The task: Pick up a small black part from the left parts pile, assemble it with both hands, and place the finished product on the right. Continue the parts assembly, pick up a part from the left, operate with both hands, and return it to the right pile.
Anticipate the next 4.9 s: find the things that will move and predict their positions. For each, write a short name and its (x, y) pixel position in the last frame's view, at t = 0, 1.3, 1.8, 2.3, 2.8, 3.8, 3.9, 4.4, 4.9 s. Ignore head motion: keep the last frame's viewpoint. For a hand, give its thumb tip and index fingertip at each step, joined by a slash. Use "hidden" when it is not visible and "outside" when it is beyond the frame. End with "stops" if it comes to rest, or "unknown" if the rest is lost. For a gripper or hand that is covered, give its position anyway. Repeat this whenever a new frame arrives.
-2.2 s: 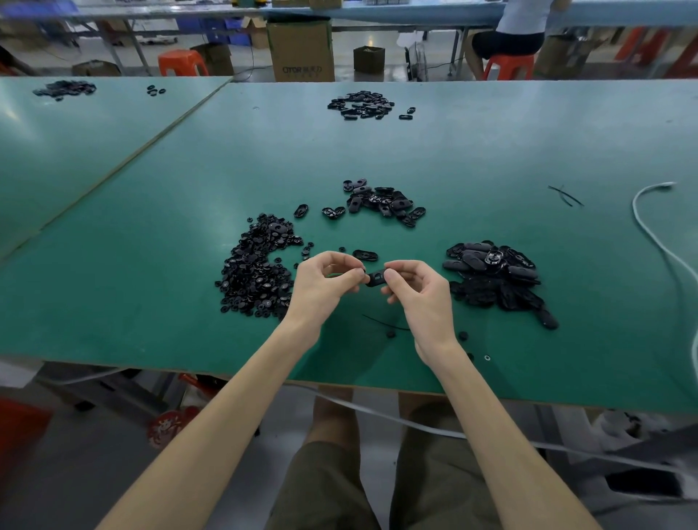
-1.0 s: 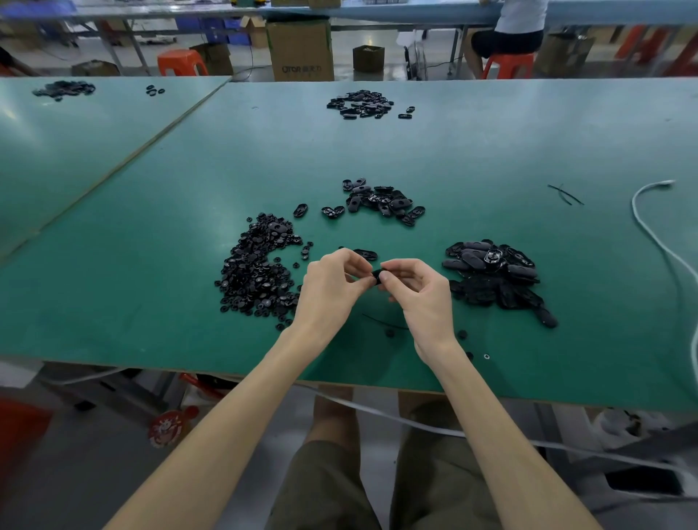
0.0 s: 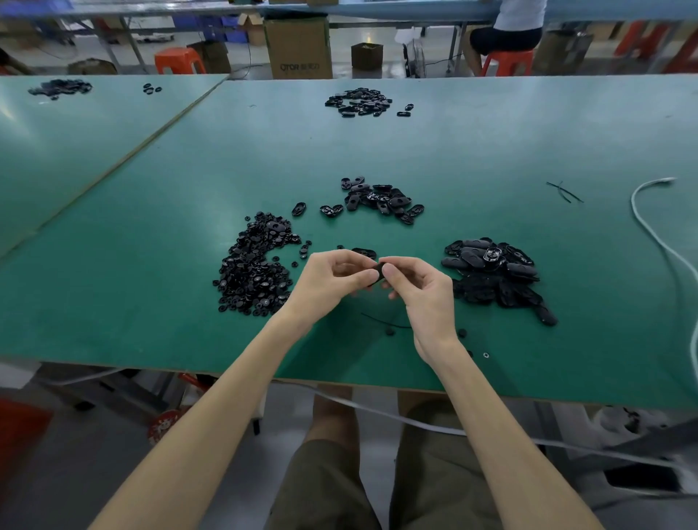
black oval plastic shell: (378, 271) (371, 265) (375, 269) (372, 274) (376, 270) (461, 240) hidden hidden hidden
black oval plastic shell: (364, 252) (364, 252) (364, 252) (364, 252) (364, 252) (364, 252) (364, 252) (363, 256) (380, 272)
left hand: (375, 275)/(374, 268) (368, 271)/(372, 256) (373, 276)/(377, 262) (367, 281)/(377, 266) (375, 279)/(378, 262) (452, 246)/(460, 232) (467, 248)/(470, 228) (359, 255)/(358, 248) (374, 276)/(380, 268)
right hand: (385, 270)/(382, 263) (377, 271)/(382, 275) (380, 272)/(383, 273) (375, 277)/(377, 282) (383, 273)/(385, 277) (400, 276)/(392, 280) (401, 280)/(393, 279) (397, 272)/(388, 270) (393, 263)/(382, 276)

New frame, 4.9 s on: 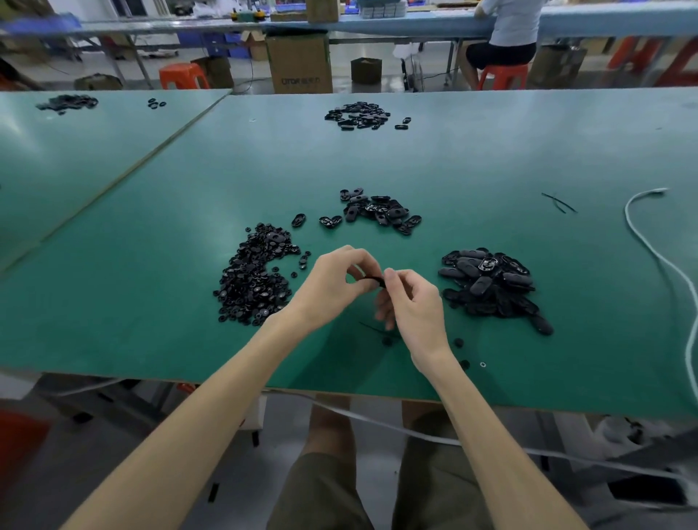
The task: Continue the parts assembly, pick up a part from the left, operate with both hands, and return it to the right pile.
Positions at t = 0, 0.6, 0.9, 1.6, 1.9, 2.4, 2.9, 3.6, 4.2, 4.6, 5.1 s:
black oval plastic shell: (376, 281) (383, 273) (380, 273) (382, 272) (381, 271) (379, 267) (377, 268) (373, 286) (371, 290) stops
small black round button: hidden hidden hidden (325, 253) (353, 263) hidden hidden hidden hidden hidden hidden
left hand: (372, 285)/(377, 277) (301, 254)/(305, 252) (302, 248)/(304, 247) (321, 255)/(327, 250) (348, 264)/(342, 258) (373, 273)/(369, 271) (372, 271)/(370, 271) (367, 290)/(372, 283) (368, 294)/(368, 290) (364, 296)/(366, 290) (361, 299)/(367, 294)
right hand: (390, 272)/(380, 284) (389, 282)/(384, 273) (388, 284)/(383, 274) (386, 282)/(383, 277) (384, 280)/(384, 277) (383, 281)/(382, 273) (382, 282)/(379, 274) (382, 279)/(383, 281) (378, 281)/(380, 285) (373, 284)/(376, 287) (372, 287)/(374, 291)

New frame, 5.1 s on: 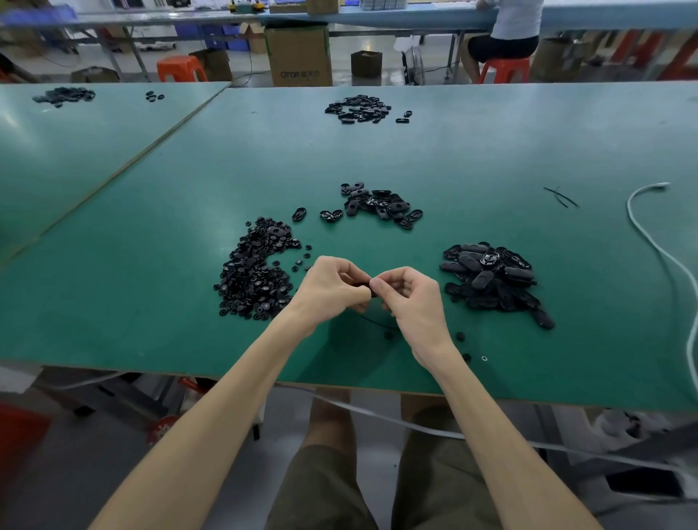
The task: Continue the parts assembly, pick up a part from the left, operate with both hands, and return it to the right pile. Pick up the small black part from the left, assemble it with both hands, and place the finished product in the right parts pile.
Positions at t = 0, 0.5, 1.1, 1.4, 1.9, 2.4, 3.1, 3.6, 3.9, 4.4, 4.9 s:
black oval plastic shell: (371, 288) (384, 278) hidden hidden hidden hidden hidden hidden hidden hidden hidden
black oval plastic shell: hidden hidden hidden hidden hidden (374, 241) (391, 252) (392, 254) (391, 255) (385, 253) (385, 255)
small black round button: (333, 262) (333, 262) (333, 262) (333, 262) (333, 262) (333, 262) (333, 262) (347, 263) (356, 263) (371, 264) (366, 252)
left hand: (363, 294)/(369, 288) (376, 277)/(381, 272) (354, 210)/(367, 194) (349, 218)/(355, 218) (361, 243)/(355, 236) (374, 246)/(372, 238) (326, 260)/(332, 244) (338, 261)/(347, 256) (356, 258)/(362, 254) (365, 261)/(370, 253) (364, 258)/(364, 245)
right hand: (374, 281)/(376, 285) (395, 267)/(393, 272) (402, 275)/(396, 266) (402, 275)/(394, 268) (403, 278)/(392, 273) (392, 271)/(390, 263) (397, 259)/(394, 259) (398, 260)/(396, 259) (396, 261)/(394, 258) (394, 260)/(389, 254) (397, 259)/(389, 254)

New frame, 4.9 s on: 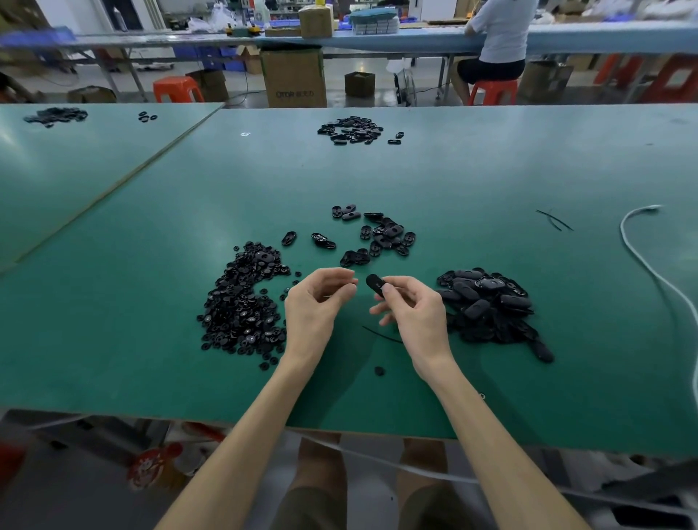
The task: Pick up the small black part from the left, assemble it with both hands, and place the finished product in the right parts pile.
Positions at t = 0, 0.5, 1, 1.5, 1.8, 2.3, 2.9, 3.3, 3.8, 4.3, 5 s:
black oval plastic shell: (376, 284) (372, 289) (371, 292) (366, 292) (365, 291) (360, 290) (357, 288) (369, 290) (368, 290) (363, 293) (360, 296)
left hand: (354, 287)/(354, 275) (357, 288)/(354, 278) (365, 295)/(363, 284) (364, 295)/(359, 286) (368, 294)/(364, 285) (363, 290)/(359, 278) (359, 288)/(361, 271) (370, 298)/(369, 285) (366, 297)/(368, 284) (362, 300)/(366, 290) (360, 301)/(366, 292)
right hand: (388, 288)/(380, 283) (384, 295)/(382, 285) (374, 299)/(375, 292) (374, 301)/(373, 294) (378, 298)/(375, 291) (363, 303)/(371, 299) (372, 292)/(372, 290) (375, 287)/(373, 291) (380, 288)/(377, 293) (374, 292)/(373, 297) (373, 294)/(372, 298)

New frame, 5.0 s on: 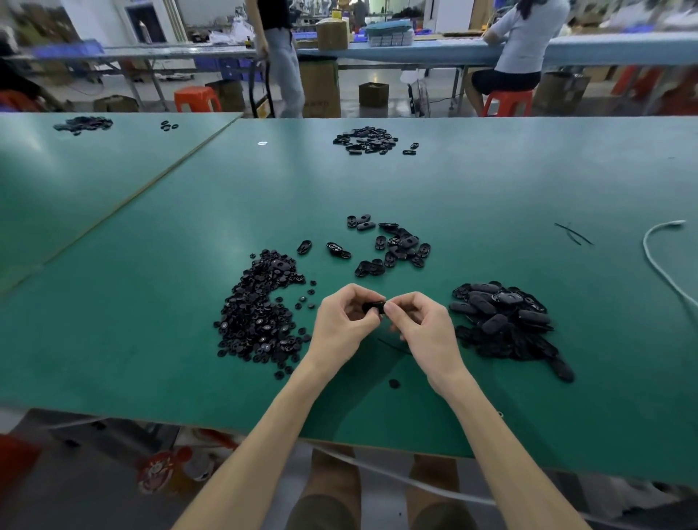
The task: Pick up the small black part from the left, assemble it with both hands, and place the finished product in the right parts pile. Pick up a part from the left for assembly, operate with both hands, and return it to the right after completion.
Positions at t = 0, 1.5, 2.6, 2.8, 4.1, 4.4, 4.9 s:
black oval plastic shell: hidden hidden (388, 282) (396, 290) (397, 298) stops
small black round button: hidden hidden hidden hidden hidden (326, 279) (379, 293)
left hand: (374, 312)/(380, 303) (474, 290)/(480, 283) (383, 281)/(384, 282) (389, 296)/(393, 294) (277, 280)/(279, 278) (325, 275)/(321, 280) (381, 298)/(373, 294)
right hand: (387, 305)/(386, 309) (426, 299)/(414, 293) (402, 301)/(396, 297) (400, 298)/(405, 296) (402, 301)/(403, 296) (401, 301)/(402, 295) (399, 302)/(403, 289)

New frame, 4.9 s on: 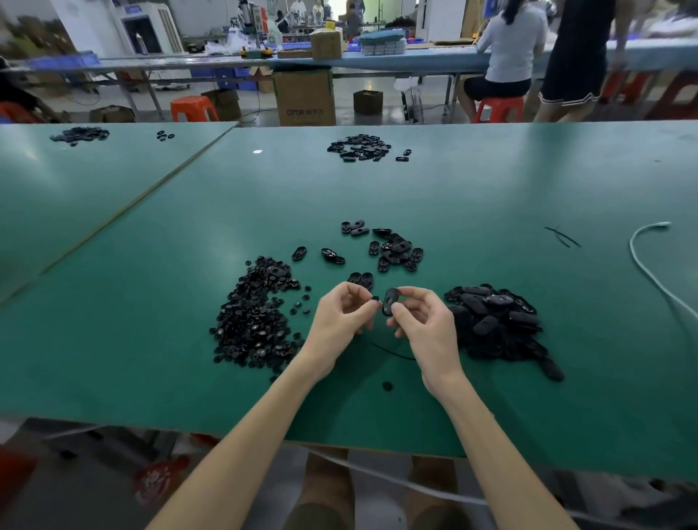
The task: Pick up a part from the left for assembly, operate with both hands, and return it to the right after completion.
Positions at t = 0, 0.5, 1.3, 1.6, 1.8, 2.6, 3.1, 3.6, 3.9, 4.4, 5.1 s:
black oval plastic shell: (390, 302) (389, 303) (385, 305) (385, 307) (385, 307) (384, 308) (382, 309) (382, 308) (382, 309) (385, 307) (375, 307)
right hand: (395, 307)/(398, 294) (393, 309)/(392, 297) (389, 311)/(387, 301) (389, 312)/(387, 302) (390, 312)/(387, 303) (389, 313)/(386, 303) (388, 313)/(385, 304) (387, 313)/(384, 305) (387, 314)/(384, 305) (392, 311)/(385, 300) (387, 309)/(382, 299)

